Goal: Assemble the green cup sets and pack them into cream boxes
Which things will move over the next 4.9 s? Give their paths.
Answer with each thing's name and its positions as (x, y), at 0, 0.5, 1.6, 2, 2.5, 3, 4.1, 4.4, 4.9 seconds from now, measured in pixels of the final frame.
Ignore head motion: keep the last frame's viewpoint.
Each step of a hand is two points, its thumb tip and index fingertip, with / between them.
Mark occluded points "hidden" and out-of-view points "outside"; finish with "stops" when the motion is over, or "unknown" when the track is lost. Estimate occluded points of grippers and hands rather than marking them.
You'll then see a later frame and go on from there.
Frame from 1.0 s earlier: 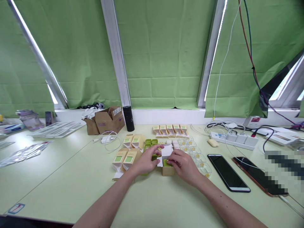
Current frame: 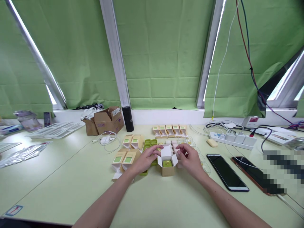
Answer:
left hand: (159, 156)/(163, 148) (160, 158)/(164, 149) (165, 160)/(163, 151) (165, 160)/(163, 151) (164, 159)/(163, 151) (164, 159)/(162, 151) (163, 159)/(162, 156) (163, 160)/(163, 158) (162, 159)/(163, 158)
right hand: (179, 151)/(176, 150) (178, 154)/(175, 150) (175, 155)/(175, 149) (173, 156)/(174, 150) (171, 158)/(172, 150) (171, 159)/(171, 151) (171, 159)/(171, 152) (173, 160)/(171, 156) (172, 161)/(171, 162)

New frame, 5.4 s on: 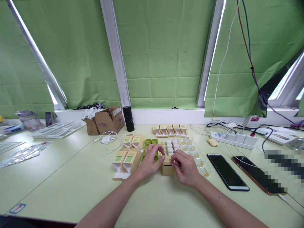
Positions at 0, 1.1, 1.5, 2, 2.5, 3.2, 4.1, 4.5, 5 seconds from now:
cream cardboard box: (168, 167) (168, 167) (168, 167) (169, 167) (168, 166) (167, 166) (169, 166) (170, 164) (168, 158)
left hand: (165, 156)/(164, 154) (166, 160)/(165, 156) (165, 163)/(165, 156) (165, 160)/(165, 155) (158, 158)/(164, 152) (156, 159)/(163, 150) (160, 155)/(162, 154) (172, 170)/(174, 155) (167, 160)/(171, 148)
right hand: (174, 164)/(172, 164) (175, 166)/(175, 168) (175, 167)/(175, 169) (178, 167)/(174, 163) (177, 165)/(175, 159) (176, 169)/(172, 160) (181, 155)/(178, 151) (182, 151)/(180, 147) (182, 151)/(179, 147)

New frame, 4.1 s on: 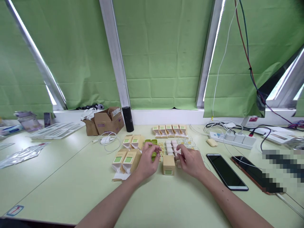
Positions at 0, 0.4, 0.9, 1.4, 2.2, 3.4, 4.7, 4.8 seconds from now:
cream cardboard box: (169, 166) (169, 165) (167, 159) (148, 128) (148, 131) (149, 130) (147, 128) (147, 128)
left hand: (159, 155)/(161, 154) (171, 170)/(173, 155) (166, 160)/(171, 149) (146, 128)/(150, 121) (149, 131)/(149, 128) (151, 132)/(152, 129) (139, 173)/(139, 176) (139, 174)/(139, 178)
right hand: (181, 155)/(177, 152) (181, 151)/(179, 148) (181, 151)/(178, 147) (181, 152)/(178, 148) (179, 154)/(176, 150) (178, 155)/(175, 152) (171, 171)/(173, 175) (171, 171)/(173, 176)

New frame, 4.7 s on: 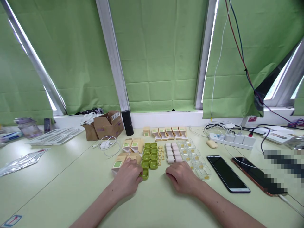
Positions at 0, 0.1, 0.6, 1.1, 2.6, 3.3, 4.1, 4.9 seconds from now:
green square cup: (145, 174) (145, 174) (159, 166) (171, 155) (166, 155) (169, 155) (169, 156) (160, 149)
left hand: (140, 178)/(139, 181) (140, 178)/(139, 183) (153, 168)/(153, 176) (166, 159)/(168, 160) (164, 153)/(164, 156) (163, 155)/(165, 162) (163, 161)/(167, 150) (162, 155)/(158, 144)
right hand: (172, 175)/(173, 179) (172, 174)/(173, 179) (170, 169)/(166, 160) (173, 161)/(171, 149) (172, 162)/(170, 150) (172, 160)/(171, 150) (171, 158)/(170, 149) (167, 172)/(160, 167)

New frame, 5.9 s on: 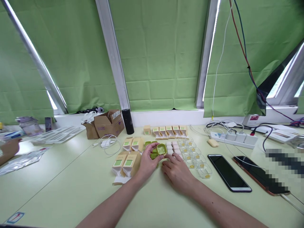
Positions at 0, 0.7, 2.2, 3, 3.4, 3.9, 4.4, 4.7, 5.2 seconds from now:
green square cup: (161, 149) (162, 150) (164, 152) (167, 155) (168, 157) stops
small yellow clip: hidden (174, 152) (175, 150) (171, 155) (171, 157) (171, 157) hidden hidden hidden
left hand: (163, 155)/(159, 145) (161, 156)/(162, 145) (163, 157)/(163, 146) (167, 161)/(167, 150) (167, 163)/(169, 150) stops
right hand: (165, 170)/(163, 171) (174, 151)/(173, 150) (176, 151)/(177, 148) (174, 156)/(170, 154) (173, 157)/(170, 157) stops

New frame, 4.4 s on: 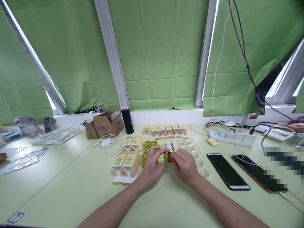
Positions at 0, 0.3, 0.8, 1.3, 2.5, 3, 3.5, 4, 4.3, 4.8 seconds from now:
left hand: (167, 163)/(169, 151) (167, 163)/(169, 151) (168, 163)/(170, 151) (167, 161)/(168, 149) (165, 153)/(165, 155) stops
right hand: (172, 156)/(169, 159) (172, 157)/(168, 159) (172, 156)/(169, 158) (173, 158)/(168, 154) (173, 158)/(169, 148) stops

